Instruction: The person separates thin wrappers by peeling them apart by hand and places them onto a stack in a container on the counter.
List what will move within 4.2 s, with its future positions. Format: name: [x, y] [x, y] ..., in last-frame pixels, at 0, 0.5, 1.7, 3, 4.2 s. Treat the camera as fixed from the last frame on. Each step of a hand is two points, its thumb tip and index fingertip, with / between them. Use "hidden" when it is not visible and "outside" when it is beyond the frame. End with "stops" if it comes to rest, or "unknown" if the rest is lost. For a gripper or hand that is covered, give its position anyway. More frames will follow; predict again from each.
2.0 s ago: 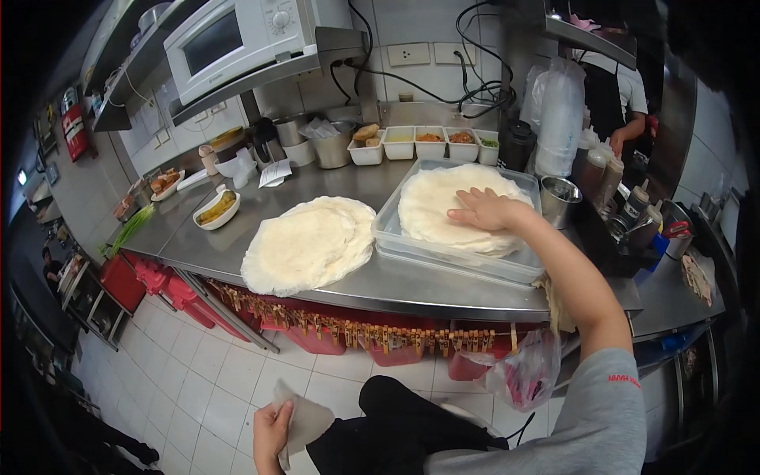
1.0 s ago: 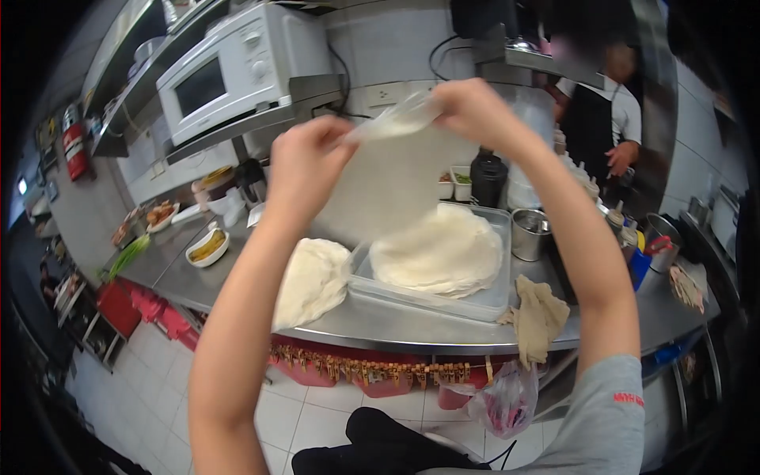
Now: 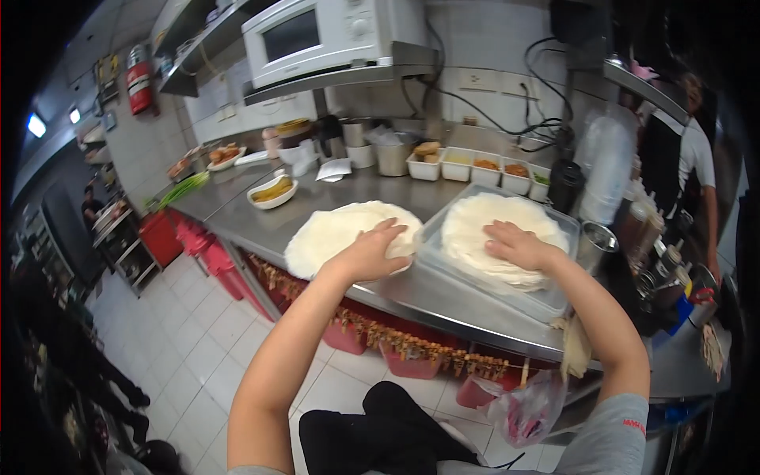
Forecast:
thin round wrapper: [347, 237] [342, 240] [296, 461] [311, 429] [285, 394]
left hand: [405, 260]/[404, 228] [374, 262]/[363, 252] [318, 427]/[306, 415] [337, 464]/[338, 453] [274, 394]/[274, 397]
right hand: [487, 247]/[487, 231] [444, 291]/[441, 270] [310, 413]/[305, 421] [342, 419]/[340, 422] [333, 391]/[329, 383]

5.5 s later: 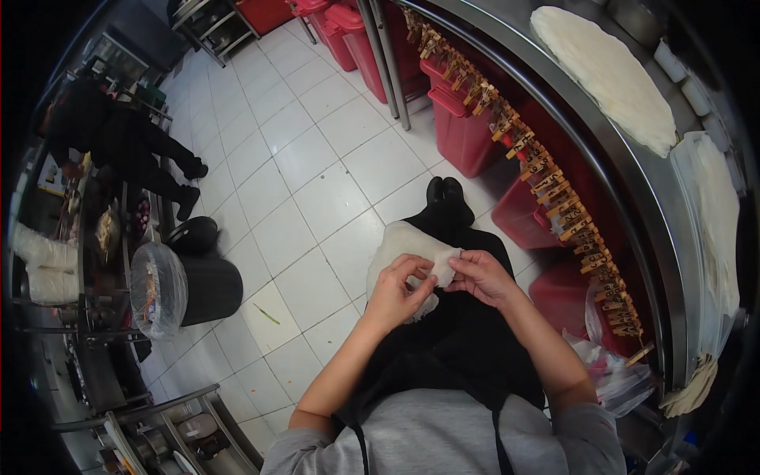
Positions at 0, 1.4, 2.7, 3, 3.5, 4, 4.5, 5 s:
left hand: [433, 279]/[432, 266] [412, 259]/[419, 278] stops

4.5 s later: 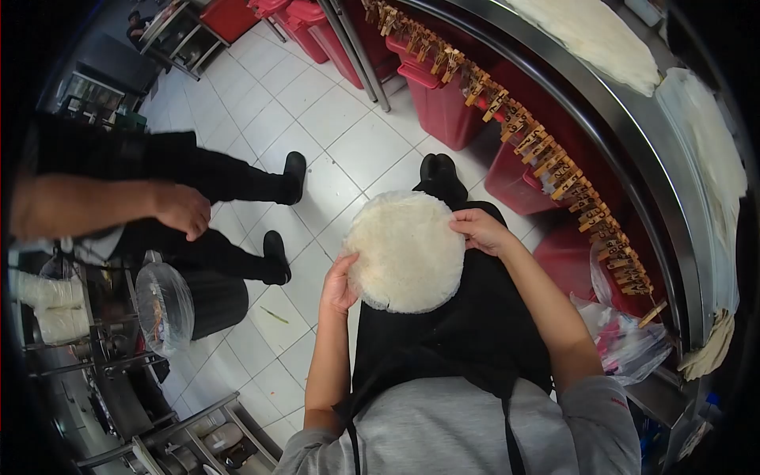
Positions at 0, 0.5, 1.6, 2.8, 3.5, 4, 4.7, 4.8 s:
thin round wrapper: [405, 252] [397, 254] [394, 264] [396, 267] [399, 268] [396, 246] [411, 277] [414, 277]
left hand: [352, 253]/[362, 241] [360, 286]/[365, 280] [358, 286]/[340, 262] [415, 235]/[416, 237] [422, 244]/[422, 248] [415, 291]/[410, 285] [419, 255]/[419, 257] [414, 246]/[416, 243]
right hand: [449, 222]/[439, 223] [411, 276]/[400, 254] [437, 243]/[439, 241] [424, 246]/[419, 245] [426, 221]/[423, 228] [435, 170]/[391, 191] [436, 223]/[424, 228] [439, 222]/[428, 227]

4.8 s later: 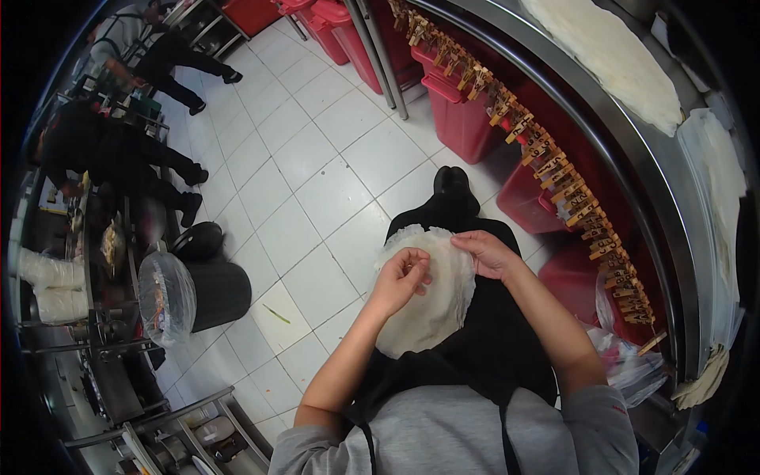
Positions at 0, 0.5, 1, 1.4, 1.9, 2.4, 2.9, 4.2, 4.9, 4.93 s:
left hand: [427, 263]/[429, 260] [414, 267]/[422, 268] [413, 272]/[424, 271] [420, 274]/[426, 273] [425, 274]/[432, 275] [422, 271]/[429, 275] [422, 273]/[425, 275] [421, 266]/[421, 256] [423, 264]/[422, 268] [420, 263]/[419, 268]
right hand: [454, 240]/[442, 244] [443, 305]/[427, 302] [436, 278]/[434, 268] [433, 279]/[435, 269] [439, 273]/[441, 269] [442, 274]/[443, 272] [437, 278]/[440, 274] [442, 266]/[432, 258] [447, 264]/[452, 259] [449, 263]/[453, 258]

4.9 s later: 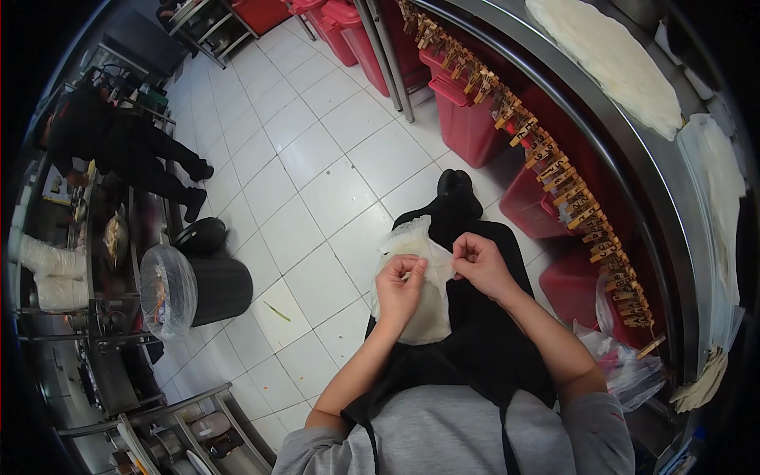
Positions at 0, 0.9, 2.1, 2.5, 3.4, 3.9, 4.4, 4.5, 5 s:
thin round wrapper: [418, 285] [423, 279] [432, 243] [442, 242] [438, 247] [433, 237] [445, 227] [453, 238] [392, 203]
left hand: [423, 261]/[422, 266] [425, 257]/[421, 273] [392, 230]/[392, 233] [421, 213]/[426, 218] [413, 214]/[418, 216] [405, 210]/[403, 215] [423, 216]/[423, 211] [427, 210]/[426, 216] [359, 205]/[363, 213]
right hand: [452, 261]/[455, 257] [456, 240]/[463, 247] [485, 228]/[461, 209] [465, 239]/[446, 221] [459, 246]/[437, 234] [465, 203]/[473, 201] [462, 230]/[464, 226] [462, 225]/[468, 214] [499, 193]/[499, 197]

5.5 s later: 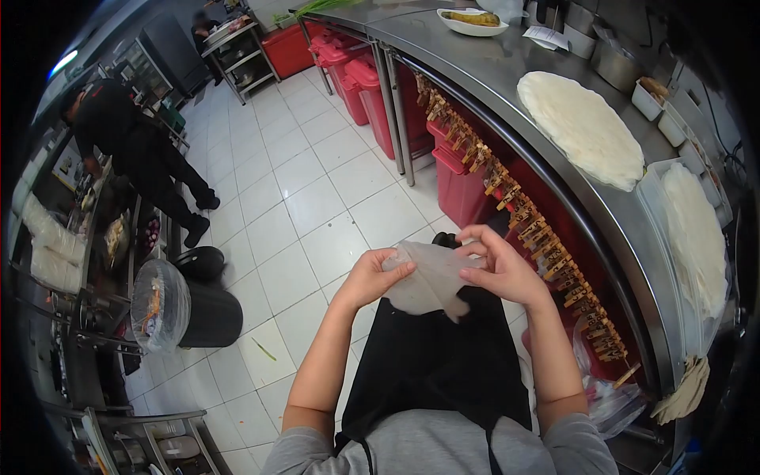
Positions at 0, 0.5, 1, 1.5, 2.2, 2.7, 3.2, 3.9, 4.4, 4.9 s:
thin round wrapper: [418, 278] [401, 277] [364, 259] [298, 309] [404, 316] [387, 311] [405, 315] [519, 296] hidden [721, 246]
thin translucent wrapper: [451, 278] [461, 279] [479, 247] [520, 268] [470, 276] [389, 309] [405, 315] [519, 296] hidden [721, 246]
left hand: [414, 264]/[415, 265] [391, 257]/[385, 262] [324, 250]/[323, 256] [289, 267]/[291, 271] [364, 326]/[366, 312] [336, 321]/[364, 314] [372, 322]/[368, 306] [486, 246]/[572, 197] unknown
right hand: [459, 274]/[451, 242] [476, 260]/[458, 257] [533, 244]/[522, 238] [544, 248]/[534, 236] [480, 267]/[456, 249] [439, 308]/[433, 287] [454, 330]/[448, 309] [573, 265]/[565, 237] unknown

